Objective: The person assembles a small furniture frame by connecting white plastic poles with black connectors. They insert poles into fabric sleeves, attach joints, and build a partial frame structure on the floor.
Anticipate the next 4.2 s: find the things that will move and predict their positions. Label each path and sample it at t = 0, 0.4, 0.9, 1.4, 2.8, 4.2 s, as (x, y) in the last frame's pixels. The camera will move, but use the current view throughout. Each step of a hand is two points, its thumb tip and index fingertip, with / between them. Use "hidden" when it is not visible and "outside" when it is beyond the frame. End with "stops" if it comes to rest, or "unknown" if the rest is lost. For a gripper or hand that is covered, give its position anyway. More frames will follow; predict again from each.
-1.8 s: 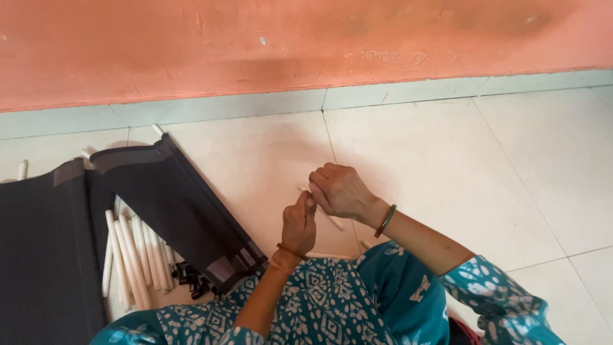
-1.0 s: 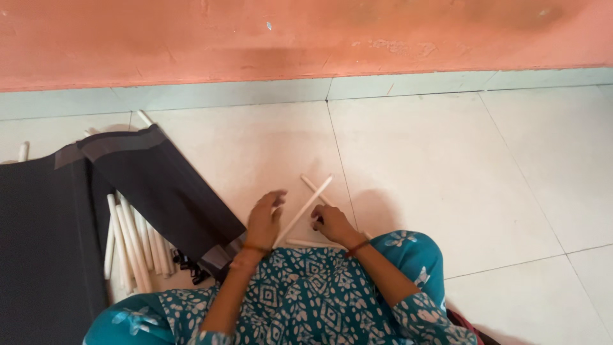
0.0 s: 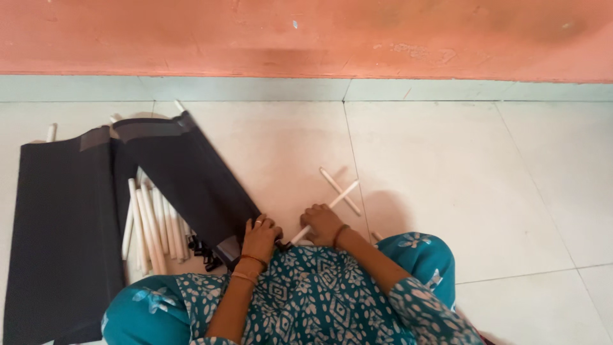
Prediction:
black fabric sleeve with poles: (187, 184) (207, 177) (179, 183) (199, 180) stops
white plastic pole: (324, 212) (345, 198) (360, 206) (340, 226) (314, 230) (340, 199)
black plastic connector: (284, 245) (312, 211) (331, 236) (304, 206) (260, 197) hidden
left hand: (275, 236)/(279, 234) (297, 208)/(298, 197) (277, 191)/(275, 183) (307, 215)/(305, 205) (251, 197)/(252, 191) (229, 196)/(224, 196)
right hand: (305, 238)/(307, 230) (302, 228)/(308, 209) (309, 231)/(325, 227) (308, 217)/(309, 179) (296, 227)/(297, 216) (339, 214)/(344, 211)

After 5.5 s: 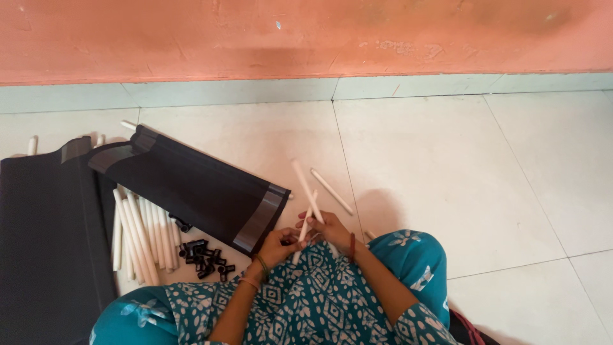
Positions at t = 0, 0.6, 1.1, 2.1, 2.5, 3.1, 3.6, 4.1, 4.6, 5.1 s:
black fabric sleeve with poles: (192, 185) (192, 185) (192, 185) (192, 185) (192, 185) (192, 185) (192, 185) (192, 185) (213, 184) (255, 192)
white plastic pole: (315, 207) (336, 201) (290, 221) (325, 195) (298, 208) (203, 222) (192, 244) (210, 239) stops
short white plastic pole: (332, 192) (324, 194) (275, 209) hidden hidden hidden hidden hidden hidden hidden
white plastic pole: (305, 227) (278, 211) (270, 208) (145, 293) (76, 339) stops
left hand: (306, 243)/(306, 237) (281, 224)/(285, 226) (287, 223)/(280, 219) (168, 246)/(145, 253) (214, 219)/(209, 219) (168, 201)/(174, 210) (166, 218)/(137, 226) (222, 220)/(210, 231) (235, 212)/(234, 196) (262, 228)/(260, 199)
right hand: (310, 217)/(302, 217) (335, 214)/(340, 202) (293, 233)/(289, 222) (320, 203)/(319, 198) (301, 220)/(297, 206) (286, 242)/(280, 231) (288, 241)/(281, 232) (290, 242)/(282, 232) (317, 203)/(313, 196) (292, 229)/(284, 217)

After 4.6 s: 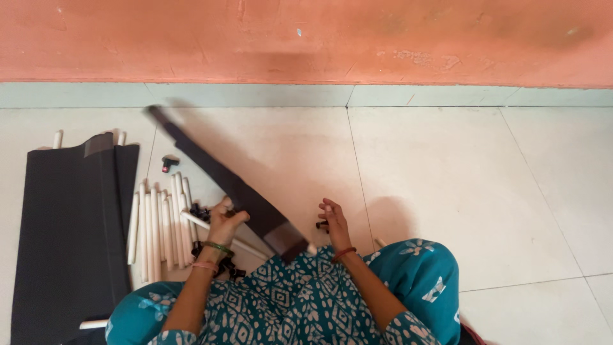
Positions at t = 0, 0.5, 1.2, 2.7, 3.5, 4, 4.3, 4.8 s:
black fabric sleeve with poles: (228, 184) (268, 194) (271, 196) (256, 199) (399, 172) (410, 189) stops
black plastic connector: (322, 226) hidden hidden hidden (299, 245) (273, 222) (258, 218) (258, 214)
left hand: (247, 213)/(247, 197) (273, 229)/(272, 200) (245, 209)/(243, 203) (279, 223)/(263, 207) (301, 272)/(313, 253) (283, 254)/(279, 227) (267, 245)/(264, 219) (263, 248)/(267, 230)
right hand: (328, 207)/(324, 200) (302, 232)/(294, 220) (311, 226)/(314, 202) (284, 266)/(290, 223) (371, 208)/(399, 195) (380, 218)/(411, 215) (350, 213)/(356, 201) (299, 260)/(295, 250)

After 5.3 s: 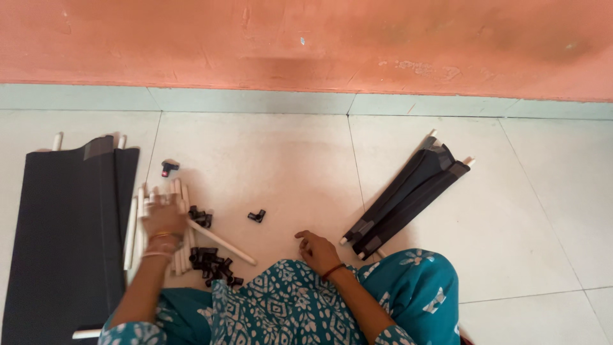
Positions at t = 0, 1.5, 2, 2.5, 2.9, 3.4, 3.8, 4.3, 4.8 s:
white plastic pole: hidden (188, 193) (264, 232) (270, 226) (272, 219) (260, 217) (169, 214) (193, 227) (193, 227)
left hand: (189, 214)/(174, 189) (188, 208)/(180, 201) (268, 239)/(261, 234) (262, 231)/(253, 225) (241, 219)/(236, 213) (234, 221)/(239, 218) (170, 235)/(157, 227) (163, 236)/(161, 244) (159, 236)/(143, 240)
right hand: (302, 251)/(297, 236) (303, 251)/(296, 240) (299, 239)/(306, 219) (319, 221)/(315, 218) (324, 218)/(319, 219) (315, 223)/(308, 217) stops

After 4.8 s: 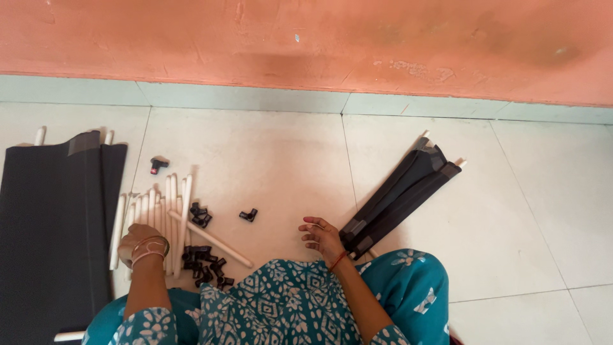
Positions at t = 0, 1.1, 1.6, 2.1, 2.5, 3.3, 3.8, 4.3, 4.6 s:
black plastic connector: (249, 216) (249, 216) (249, 216) (249, 216) (249, 216) (253, 217) (252, 223) (257, 231) (258, 225)
short white plastic pole: hidden hidden (173, 193) (297, 232) (299, 225) (303, 234) stops
left hand: (152, 234)/(135, 239) (154, 232)/(128, 230) (174, 203)/(161, 192) (288, 245)/(297, 226) (276, 232)/(273, 226) (255, 241)/(259, 218) (251, 239)/(258, 227) (254, 235)/(256, 228) (261, 225)/(257, 217)
right hand: (309, 225)/(305, 220) (309, 224)/(305, 219) (307, 225)/(304, 220) (304, 226)/(301, 219) (316, 216)/(313, 215) (303, 226)/(301, 225) (299, 231)/(298, 230) stops

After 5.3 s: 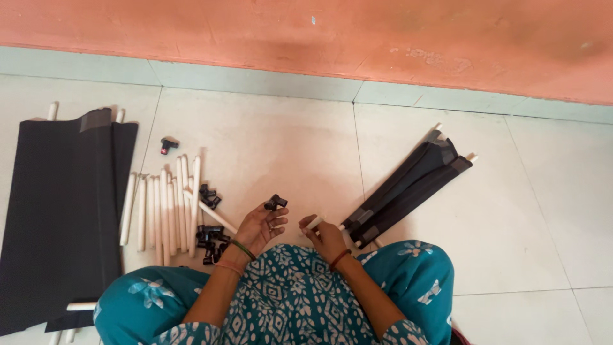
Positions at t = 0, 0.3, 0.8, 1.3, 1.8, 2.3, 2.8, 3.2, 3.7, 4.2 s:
short white plastic pole: (313, 223) (312, 224) (312, 225) (312, 224) (312, 224) (310, 225) (309, 226) (299, 226) (297, 224) (298, 220)
left hand: (267, 205)/(278, 205) (272, 204)/(279, 197) (258, 197)/(265, 194) (261, 196)/(265, 197) (268, 203)/(266, 193) (278, 207)/(275, 199) (276, 207)/(273, 204) (274, 205)/(269, 208) (273, 204)/(274, 194) (264, 195)/(265, 190)

